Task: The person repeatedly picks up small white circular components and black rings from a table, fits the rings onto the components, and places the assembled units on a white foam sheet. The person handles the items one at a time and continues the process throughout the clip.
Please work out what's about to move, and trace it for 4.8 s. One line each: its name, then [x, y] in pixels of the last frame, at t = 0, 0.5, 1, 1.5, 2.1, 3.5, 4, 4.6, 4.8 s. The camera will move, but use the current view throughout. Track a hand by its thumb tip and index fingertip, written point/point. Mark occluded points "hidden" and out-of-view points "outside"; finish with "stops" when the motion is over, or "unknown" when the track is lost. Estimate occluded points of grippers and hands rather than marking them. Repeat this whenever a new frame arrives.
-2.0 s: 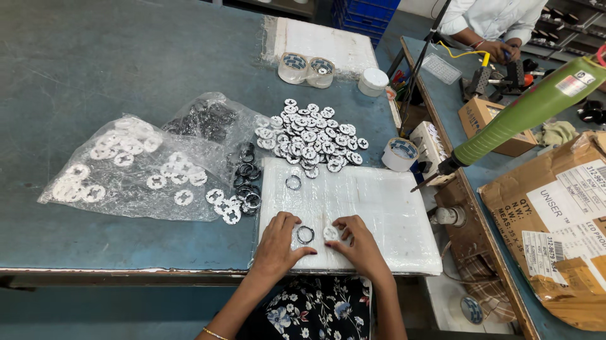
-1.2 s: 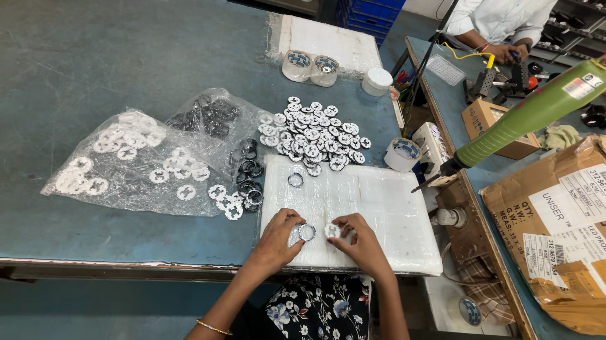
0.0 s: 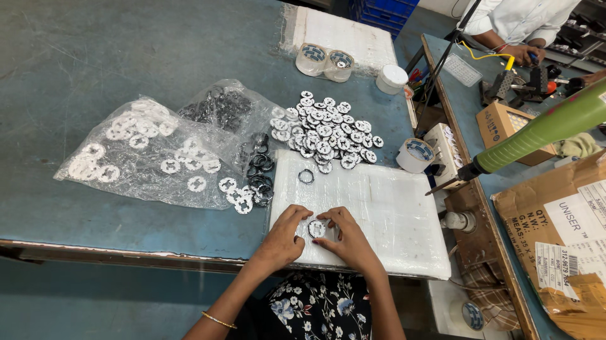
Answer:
black ring: hidden hidden hidden hidden hidden [266, 166] [313, 199] [308, 204] [300, 212]
left hand: [298, 238]/[310, 214] [312, 225]/[312, 208] [308, 223]/[313, 213] [316, 223]/[314, 220] [319, 221]/[314, 218] [316, 230]/[317, 226] [306, 219]/[309, 215] [301, 207]/[312, 207] [293, 205]/[304, 204]
right hand: [314, 243]/[318, 219] [313, 233]/[319, 211] [314, 229]/[318, 215] [324, 227]/[322, 223] [326, 223]/[328, 221] [273, 175]/[260, 166] [327, 205]/[315, 197] [328, 212]/[318, 204] [315, 223]/[302, 214]

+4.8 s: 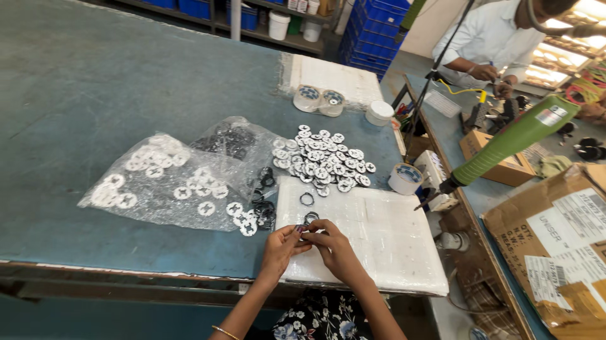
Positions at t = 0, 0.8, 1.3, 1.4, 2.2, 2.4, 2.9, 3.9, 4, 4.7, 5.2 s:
black ring: [303, 234] [222, 246] [290, 233] [299, 231] [302, 235] [301, 234] [300, 240] [310, 241] [310, 241] [308, 243] [312, 245]
white slotted disc: hidden [255, 227] [328, 247] [328, 247] [327, 250] [325, 251] [306, 252] [311, 240] [311, 240] [309, 242] [312, 246]
left hand: [296, 228]/[306, 228] [215, 243]/[224, 234] [280, 230]/[293, 226] [287, 227]/[301, 223] [287, 224]/[307, 226] [288, 224]/[306, 226] [297, 233]/[302, 230] [305, 243]/[313, 229] [305, 242]/[314, 229] [306, 244]/[310, 234] [307, 246]/[309, 240]
right hand: [317, 244]/[305, 235] [266, 234]/[259, 227] [333, 254]/[340, 233] [328, 257]/[336, 232] [320, 257]/[333, 245] [321, 261]/[332, 244] [308, 259]/[310, 247] [310, 252]/[314, 233] [310, 252]/[315, 233] [309, 252]/[314, 237] [318, 248]/[316, 243]

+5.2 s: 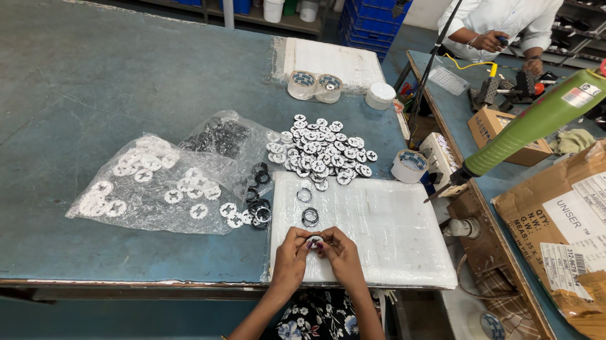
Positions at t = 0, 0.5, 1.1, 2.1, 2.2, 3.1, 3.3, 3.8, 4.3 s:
black ring: [304, 195] [304, 195] [304, 195] hidden hidden [298, 241] stops
white slotted disc: hidden hidden hidden [243, 208] [252, 212] [332, 249] [332, 249] [333, 251] [326, 256]
left hand: [309, 243]/[310, 237] [308, 239]/[310, 236] [302, 228]/[303, 215] [279, 209]/[288, 202] [278, 207]/[287, 199] [286, 229]/[305, 221] [283, 228]/[305, 222] [285, 229]/[308, 226] [291, 233]/[308, 226]
right hand: [321, 244]/[319, 239] [320, 244]/[319, 241] [323, 166]/[323, 161] [237, 215]/[241, 203] [234, 218]/[241, 204] [342, 251]/[340, 235] [337, 262]/[335, 238] [330, 264]/[337, 242] [324, 266]/[325, 251]

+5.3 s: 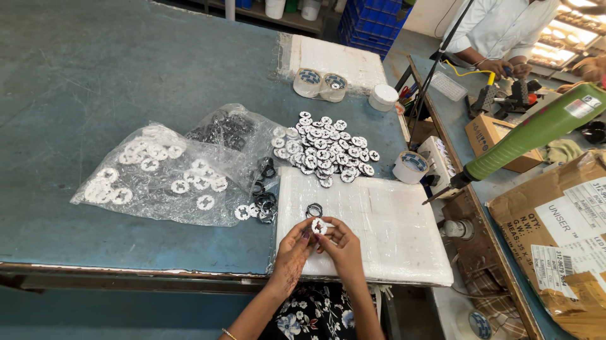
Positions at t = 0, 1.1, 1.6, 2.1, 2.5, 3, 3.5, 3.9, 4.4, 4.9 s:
white slotted disc: [319, 226] [319, 236] [316, 237] [312, 238] [312, 239] hidden hidden hidden hidden hidden
left hand: [308, 233]/[316, 221] [309, 236]/[323, 227] [310, 235]/[323, 230] [311, 234]/[321, 228] [308, 237]/[313, 234] [306, 228]/[304, 215] [299, 229]/[304, 222] [297, 228]/[300, 219] [213, 197]/[198, 187] [201, 213]/[198, 215]
right hand: [318, 237]/[319, 220] [315, 247]/[324, 231] [315, 248]/[322, 234] [319, 243]/[317, 237] [319, 245]/[318, 240] [335, 194]/[337, 194] [315, 201]/[319, 186] [320, 218]/[320, 211] [263, 215]/[257, 205] [173, 185]/[167, 161]

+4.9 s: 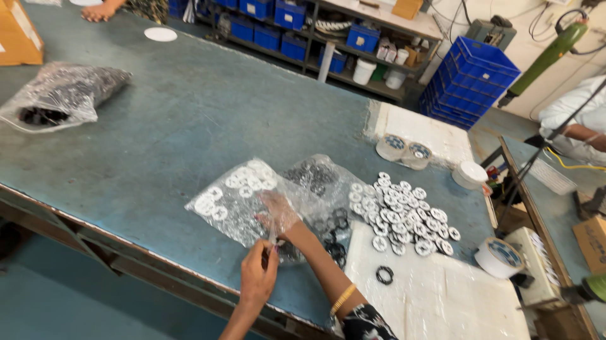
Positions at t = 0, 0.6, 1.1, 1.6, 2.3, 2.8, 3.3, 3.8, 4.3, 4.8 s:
black ring: [384, 275] [384, 275] [384, 275] [384, 275] [384, 275] [384, 274] [390, 271] [376, 307] [380, 312] [383, 315]
white slotted disc: hidden hidden hidden hidden [400, 291] [411, 315] [410, 316] [409, 319] [408, 318] [378, 314]
handful of white discs: [251, 177] [262, 182] [296, 235] [306, 249] [314, 253] stops
left hand: [274, 248]/[271, 250] [275, 247]/[273, 251] [271, 246]/[269, 253] [276, 247]/[272, 246] [337, 289]/[336, 271] [384, 285]/[376, 266] [386, 282]/[383, 261] [374, 299]/[377, 301] [368, 298]/[379, 308] [368, 305]/[379, 308]
right hand: [256, 216]/[257, 194] [239, 194]/[242, 176] [282, 244]/[275, 235] [328, 265]/[321, 258] [398, 295]/[392, 278] [414, 331]/[418, 303] [401, 323]/[419, 311] [402, 325]/[421, 311] [403, 327]/[418, 314] [375, 322]/[393, 311]

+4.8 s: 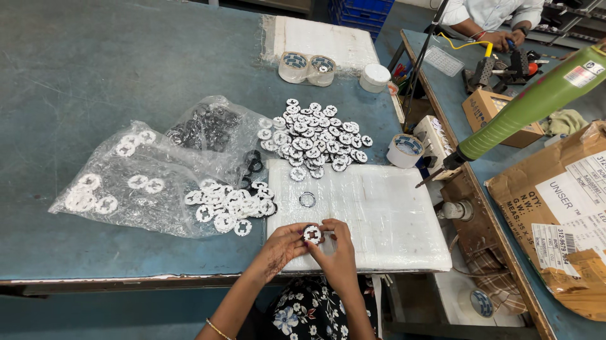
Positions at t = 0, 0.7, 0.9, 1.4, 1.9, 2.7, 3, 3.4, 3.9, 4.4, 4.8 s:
black ring: [307, 199] [307, 199] [307, 199] [307, 199] [307, 199] [307, 199] [302, 208] [304, 220] [297, 225] [295, 224] [286, 221]
white slotted disc: hidden hidden hidden hidden hidden hidden hidden hidden [267, 188] [307, 200] [312, 213]
left hand: [302, 230]/[314, 227] [302, 231]/[314, 225] [304, 230]/[313, 227] [301, 229]/[309, 224] [304, 235]/[308, 231] [294, 223]/[297, 214] [291, 223]/[291, 208] [301, 223]/[301, 214] [297, 223]/[304, 215] [295, 221]/[299, 212] [284, 219]/[289, 208]
right hand: [308, 243]/[322, 227] [310, 245]/[316, 226] [307, 246]/[313, 227] [314, 236]/[312, 230] [316, 239]/[316, 237] [299, 207]/[320, 195] [301, 216]/[309, 199] [313, 227]/[300, 214] [276, 198]/[258, 186] [308, 206]/[298, 197] [320, 226]/[315, 201]

